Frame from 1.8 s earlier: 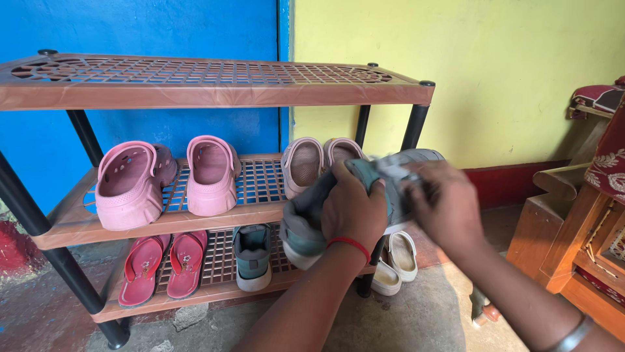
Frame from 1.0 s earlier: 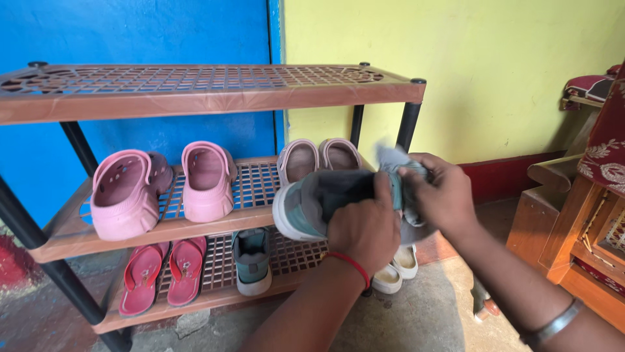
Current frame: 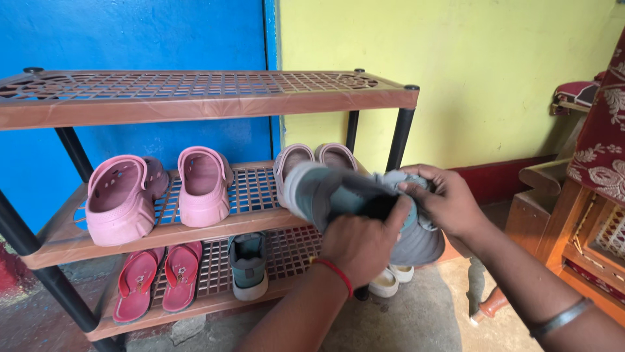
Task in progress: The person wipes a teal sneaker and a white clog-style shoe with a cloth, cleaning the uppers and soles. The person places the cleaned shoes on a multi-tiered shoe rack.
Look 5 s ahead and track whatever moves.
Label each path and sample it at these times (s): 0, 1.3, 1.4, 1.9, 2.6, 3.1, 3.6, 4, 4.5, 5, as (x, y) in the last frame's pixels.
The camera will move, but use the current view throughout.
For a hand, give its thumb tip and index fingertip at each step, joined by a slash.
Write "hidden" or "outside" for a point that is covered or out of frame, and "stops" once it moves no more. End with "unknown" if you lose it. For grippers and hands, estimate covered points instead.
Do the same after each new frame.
teal and grey sneaker: (363, 208) (361, 219) (353, 224) (341, 255) (294, 300) (300, 261) (319, 244) (314, 248) (315, 248) (319, 246)
teal and grey sneaker: (248, 265) (248, 265) (248, 265) (248, 265) (248, 265) (248, 265) (248, 265) (264, 222) (258, 235) (261, 239)
grey cloth: (408, 188) (430, 167) (403, 175) (378, 215) (350, 319) (336, 295) hidden hidden hidden hidden
left hand: (390, 230)/(407, 198) (356, 203)/(319, 190) (344, 200)/(314, 201) (326, 224)/(298, 238) (321, 244)/(280, 283) (337, 244)/(300, 247) (295, 252)/(301, 237) (292, 255)/(291, 244) (285, 248)/(287, 242) (285, 251)/(287, 244)
right hand: (409, 189)/(402, 181) (435, 177)/(439, 162) (416, 196)/(419, 174) (387, 230)/(375, 207) (321, 310)/(328, 274) (320, 269)/(326, 258) (332, 236)/(332, 220) (326, 235)/(333, 220) (332, 242)/(333, 224) (336, 239)/(337, 222)

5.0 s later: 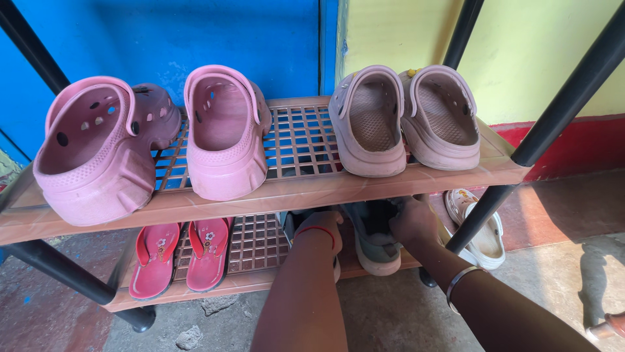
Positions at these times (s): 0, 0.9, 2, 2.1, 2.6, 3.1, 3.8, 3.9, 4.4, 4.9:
teal and grey sneaker: (375, 233) (365, 245) stops
teal and grey sneaker: (298, 233) (302, 244) (300, 254) stops
grey cloth: hidden (414, 235) (500, 302) (491, 297) (479, 303) outside (520, 298) (520, 299) (563, 253) outside
white clog with charms: (463, 270) (463, 270) (463, 270) (463, 270) (474, 269) (516, 305) (520, 310) (520, 310) (537, 230) outside
left hand: (327, 231)/(329, 220) (344, 240)/(348, 227) (451, 299)/(449, 292) (455, 297)/(455, 288) (460, 292)/(448, 266) (459, 290)/(453, 259) (456, 298)/(447, 290) (456, 300)/(447, 293) (538, 238)/(524, 256) (573, 229)/(585, 230)
right hand: (397, 220)/(399, 197) (410, 250)/(405, 222) (526, 313)/(496, 305) (518, 312)/(490, 306) (505, 321)/(471, 310) outside/(536, 351) (519, 301)/(530, 305) (522, 302)/(529, 307) (550, 248)/(558, 252) outside

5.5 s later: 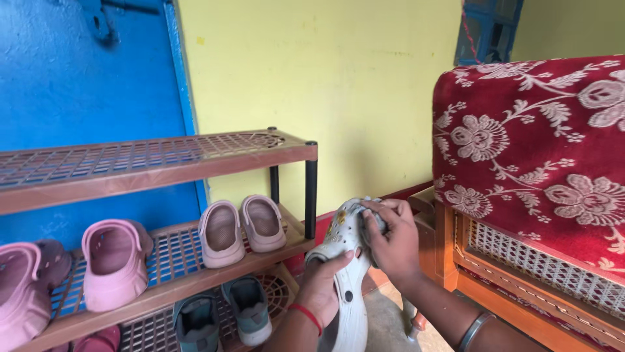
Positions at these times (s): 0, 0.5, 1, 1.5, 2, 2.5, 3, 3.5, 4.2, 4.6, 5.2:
grey cloth: (371, 220) (341, 251) (356, 214) (353, 215) (317, 239) (332, 228) (366, 214) (372, 218) (385, 225) (358, 225) (351, 234)
white clog with charms: (347, 269) (332, 269) (338, 261) (336, 266) (319, 271) (325, 271) (326, 259) (340, 272) (334, 265) (335, 276) (338, 270)
left hand: (349, 258)/(351, 247) (308, 233)/(330, 244) (321, 229)/(335, 229) (321, 237)/(333, 238) (302, 237)/(317, 238) (315, 226)/(329, 239) (346, 234)/(348, 250) (353, 247)/(355, 256) (364, 246)/(361, 263) (337, 239)/(348, 255) (325, 237)/(335, 244)
right hand: (368, 218)/(364, 206) (334, 257)/(326, 242) (359, 210)/(362, 204) (360, 214)/(359, 203) (321, 258)/(318, 240) (337, 230)/(336, 219) (366, 213)/(368, 203) (375, 219)/(380, 214) (384, 224)/(387, 217) (363, 227)/(366, 217) (352, 237)/(355, 227)

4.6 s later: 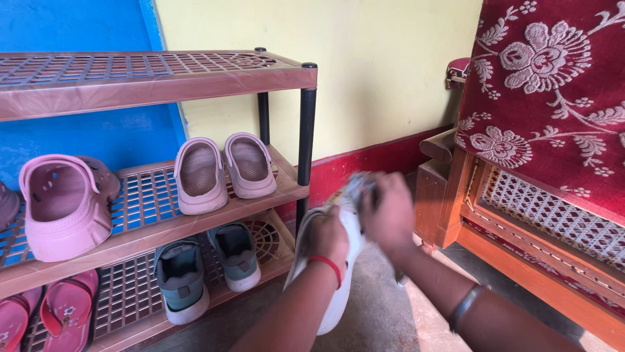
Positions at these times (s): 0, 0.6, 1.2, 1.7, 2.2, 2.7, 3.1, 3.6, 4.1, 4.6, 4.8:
grey cloth: (361, 190) (353, 200) (341, 211) (345, 214) (398, 185) (414, 196) (362, 212) (355, 219) (369, 198) (374, 219) (367, 203)
white clog with charms: (332, 249) (336, 242) (327, 230) (331, 245) (342, 242) (353, 253) (319, 257) (333, 270) (346, 250) (362, 274) (369, 263)
left hand: (335, 205)/(346, 222) (320, 202)/(332, 209) (301, 192)/(321, 198) (309, 193)/(323, 199) (357, 214)/(355, 230) (397, 227)/(384, 244) (345, 203)/(357, 220) (315, 206)/(358, 217) (363, 202)/(371, 240) (380, 227)/(379, 253) (366, 209)/(368, 231)
right hand: (367, 192)/(371, 180) (354, 204)/(358, 193) (340, 219)/(350, 210) (341, 218)/(346, 210) (396, 183)/(405, 189) (409, 188)/(418, 185) (361, 213)/(366, 208) (350, 219)/(359, 221) (363, 203)/(370, 196) (369, 219)/(373, 214) (370, 214)/(372, 209)

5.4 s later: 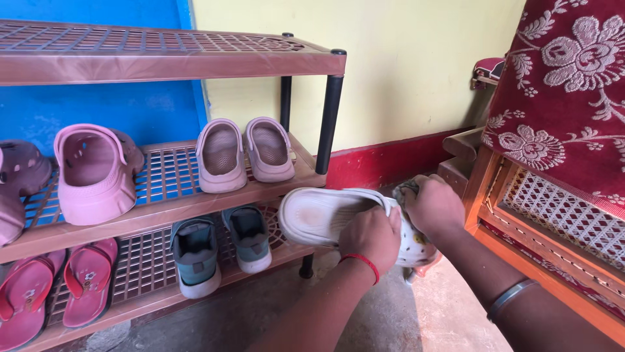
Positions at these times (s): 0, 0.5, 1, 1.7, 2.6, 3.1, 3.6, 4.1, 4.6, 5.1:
grey cloth: (405, 193) (391, 196) (355, 205) (363, 199) (392, 210) (396, 245) (402, 204) (390, 221) (393, 247) (399, 209)
white clog with charms: (356, 223) (339, 229) (321, 240) (317, 229) (379, 266) (362, 263) (379, 264) (367, 257) (350, 254) (385, 270)
left hand: (395, 212)/(385, 231) (369, 203)/(364, 221) (337, 197)/(338, 219) (353, 190)/(351, 219) (382, 209)/(365, 234) (356, 203)/(346, 216) (380, 197)/(365, 216) (366, 192)/(355, 208) (344, 192)/(335, 204) (383, 206)/(373, 219)
right hand: (402, 189)/(406, 183) (394, 190)/(398, 188) (358, 206)/(365, 192) (366, 206)/(370, 193) (391, 211)/(388, 210) (370, 222)/(371, 225) (395, 192)/(395, 195) (389, 221)/(390, 221) (375, 217)/(369, 222) (391, 202)/(395, 204)

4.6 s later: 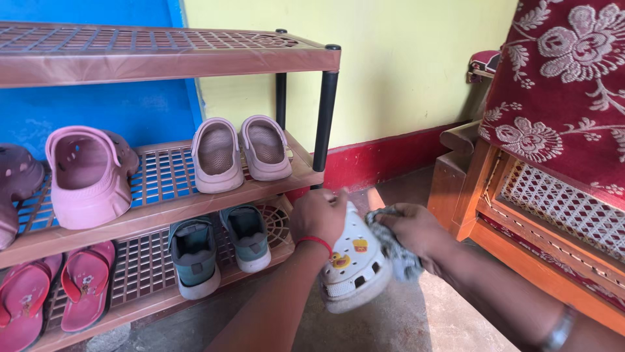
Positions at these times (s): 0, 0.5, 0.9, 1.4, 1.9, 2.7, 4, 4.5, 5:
grey cloth: (395, 244) (400, 206) (379, 236) (400, 229) (425, 192) (415, 198) (378, 203) (356, 196) (330, 183)
white clog with charms: (352, 252) (388, 268) (344, 253) (355, 236) (400, 257) (397, 264) (339, 217) (352, 226) (341, 212)
left hand: (344, 190)/(336, 202) (383, 203)/(374, 216) (344, 189)/(337, 198) (345, 176)/(333, 189) (407, 190)/(392, 206) (406, 200)/(385, 208) (358, 186)/(347, 203) (340, 199)/(349, 207) (320, 190)/(323, 201)
right hand: (377, 215)/(370, 220) (392, 199)/(396, 200) (366, 212)/(366, 216) (383, 198)/(379, 210) (406, 198)/(418, 198) (403, 200)/(399, 202) (374, 200)/(384, 189) (360, 215)/(360, 195) (346, 221)/(339, 195)

